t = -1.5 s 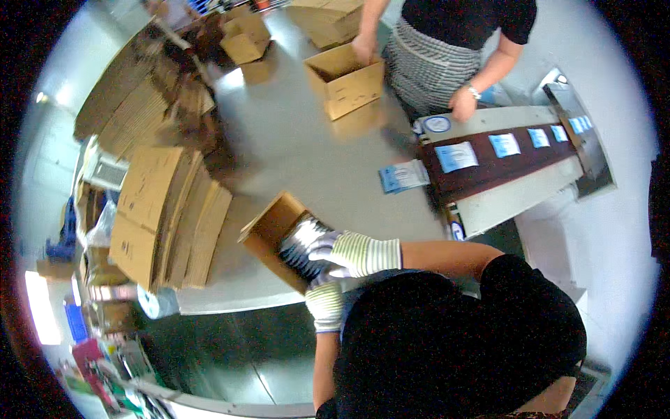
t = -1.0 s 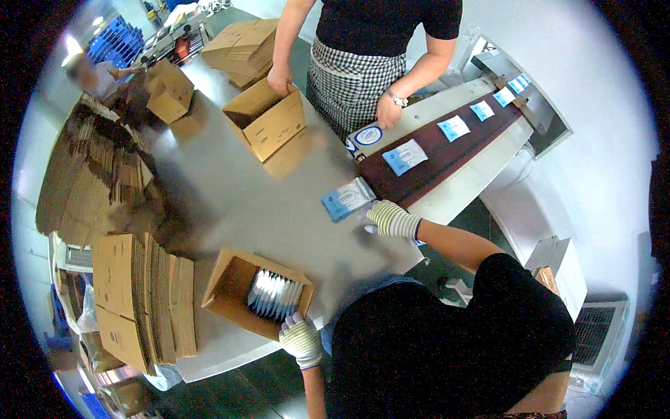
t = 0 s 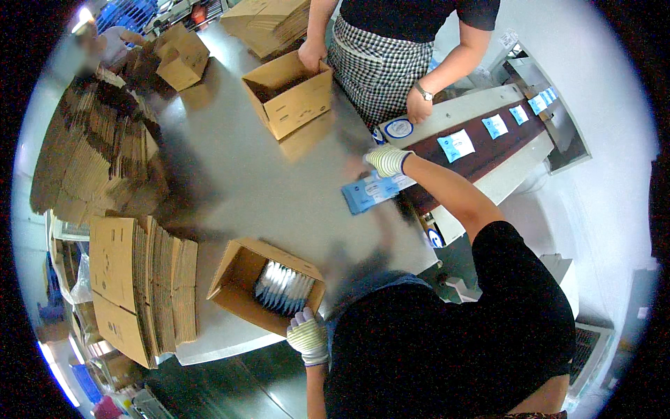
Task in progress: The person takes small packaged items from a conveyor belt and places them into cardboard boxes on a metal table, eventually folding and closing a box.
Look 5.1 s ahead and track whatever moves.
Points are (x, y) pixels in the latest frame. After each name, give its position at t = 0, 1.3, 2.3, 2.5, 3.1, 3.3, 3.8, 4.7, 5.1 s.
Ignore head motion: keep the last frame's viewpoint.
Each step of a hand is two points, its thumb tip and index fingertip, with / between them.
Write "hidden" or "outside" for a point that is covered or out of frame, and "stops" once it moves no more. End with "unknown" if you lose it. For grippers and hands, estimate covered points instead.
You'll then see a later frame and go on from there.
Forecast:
brown cardboard box: (266, 288) (334, 233) (230, 210) stops
brown cardboard box: (117, 290) (117, 290) (117, 290) (117, 290) (206, 353) (232, 357) (371, 342) (356, 348) (353, 338)
bunch of blue and white packets: (371, 192) (319, 218) (351, 124) hidden hidden hidden hidden hidden hidden
left hand: (312, 312)/(308, 313) (365, 278)/(363, 275) (310, 327)/(302, 318) (235, 375)/(215, 368) (231, 405)/(220, 399) outside (325, 386)/(330, 387) (372, 377)/(366, 375) (361, 341)/(356, 332)
right hand: (381, 177)/(369, 165) (336, 233)/(314, 208) (338, 228)/(336, 211) (376, 349)/(372, 339) (387, 350)/(380, 339) (357, 331)/(350, 316) (384, 278)/(382, 270) (356, 330)/(355, 305) (353, 312)/(352, 297)

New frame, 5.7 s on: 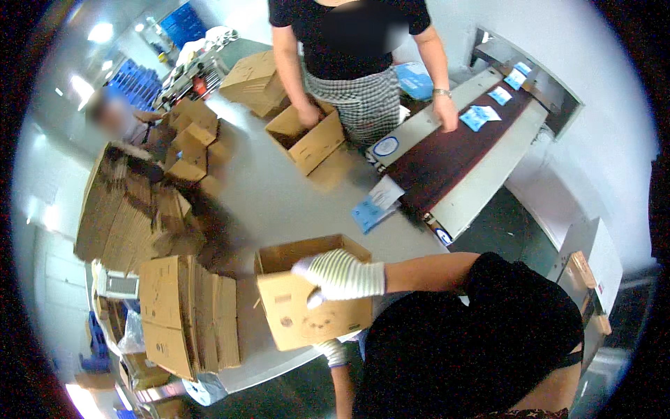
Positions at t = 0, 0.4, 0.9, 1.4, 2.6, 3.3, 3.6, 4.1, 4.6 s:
brown cardboard box: (313, 293) (312, 313) (299, 291) (306, 283) stops
left hand: (304, 328)/(302, 315) (294, 368)/(276, 367) (331, 327)/(325, 325) (343, 316)/(334, 315) stops
right hand: (314, 301)/(299, 273) (329, 340)/(318, 336) (335, 333)/(330, 314) (339, 323)/(337, 307) stops

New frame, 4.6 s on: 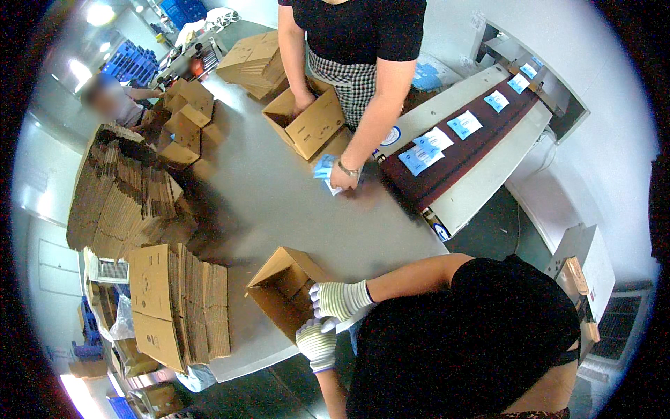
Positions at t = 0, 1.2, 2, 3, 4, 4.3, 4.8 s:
bunch of blue and white packets: hidden (370, 197) (360, 199) (377, 274) (312, 301) (313, 296) (309, 295)
left hand: (328, 323)/(323, 323) (328, 331)/(320, 328) (325, 328)/(317, 329) (331, 316)/(321, 318) (344, 318)/(336, 314) (334, 320)/(330, 317) (321, 318)/(318, 318)
right hand: (326, 333)/(324, 315) (327, 332)/(324, 314) (350, 207)/(351, 197) (387, 278)/(371, 265) (325, 313)/(307, 307) (348, 297)/(333, 287) (344, 283)/(328, 271)

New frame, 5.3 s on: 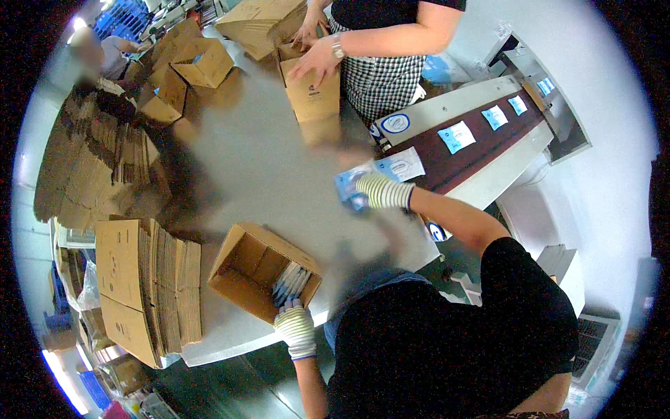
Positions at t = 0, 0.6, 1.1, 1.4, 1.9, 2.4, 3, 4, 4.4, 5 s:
bunch of blue and white packets: (290, 284) (291, 285) (292, 282) (289, 283) (299, 298) (295, 284) stops
bunch of blue and white packets: (361, 191) (368, 187) (360, 225) (349, 253) (281, 283) (278, 277) stops
blue and white packet: (354, 181) (320, 185) stops
bunch of blue and white packets: hidden hidden hidden (375, 189) (375, 189) (375, 189) (375, 189) (369, 190) (373, 187) (364, 256)
left hand: (305, 305)/(296, 302) (307, 308)/(299, 306) (306, 308)/(298, 303) (301, 309)/(297, 304) (326, 317)/(317, 307) (313, 309)/(306, 306) (307, 307)/(296, 302) (306, 306)/(301, 305) stops
right hand: (359, 203)/(349, 194) (358, 175)/(354, 166) (372, 227)/(364, 211) (363, 269)/(357, 245) (279, 284)/(273, 274) (329, 302)/(311, 288) (337, 288)/(322, 274) (369, 178)/(360, 166) (379, 170)/(371, 160) (370, 258)/(362, 246)

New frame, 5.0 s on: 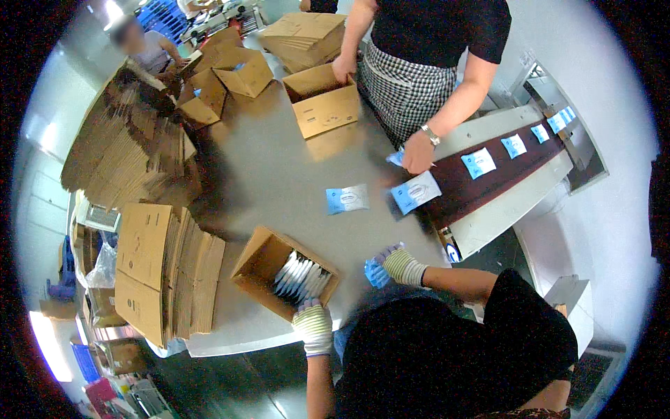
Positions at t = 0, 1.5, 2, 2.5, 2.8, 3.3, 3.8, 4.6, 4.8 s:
brown cardboard box: (286, 274) (306, 262) (218, 110) stops
brown cardboard box: (142, 273) (142, 273) (142, 273) (139, 264) (152, 273) (300, 281) (310, 289) stops
bunch of blue and white packets: (381, 268) (216, 103) stops
left hand: (323, 307)/(317, 304) (305, 325)/(290, 310) (191, 343)/(172, 338) (164, 325)/(153, 318) (187, 343)/(169, 335) (257, 363)/(250, 351) (253, 337)/(253, 341) (319, 315)/(312, 325) (313, 298)/(304, 290)
right hand: (387, 271)/(381, 259) (320, 304)/(319, 301) (208, 256)/(198, 242) (346, 281)/(343, 267) (335, 284)/(328, 270) (343, 204)/(346, 190) (337, 235)/(344, 219) (321, 272)/(323, 243) (320, 271)/(323, 249)

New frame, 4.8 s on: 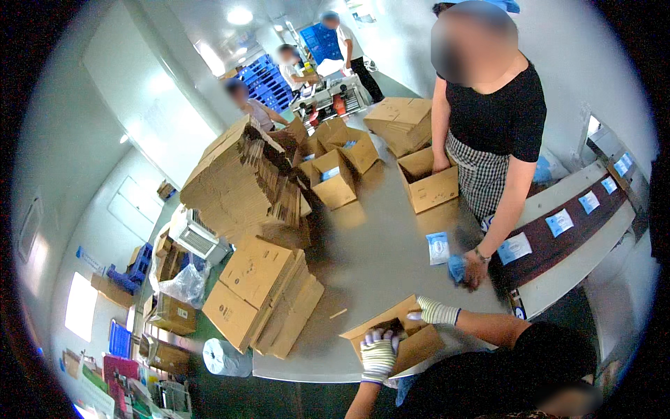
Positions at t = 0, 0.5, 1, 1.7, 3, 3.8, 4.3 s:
brown cardboard box: (394, 337) (369, 338) (388, 332) (378, 339) (368, 327) stops
left hand: (397, 339)/(390, 332) (359, 341)/(360, 346) (386, 359)/(380, 351) (375, 374)/(375, 373) (388, 362)/(376, 365) (391, 361)/(379, 361) (386, 358)/(375, 361)
right hand: (407, 320)/(412, 304) (422, 310)/(426, 290) (397, 348)/(397, 328) (402, 375)/(397, 360) (392, 355)/(393, 353) (396, 356)/(397, 351) (388, 355)/(389, 352)

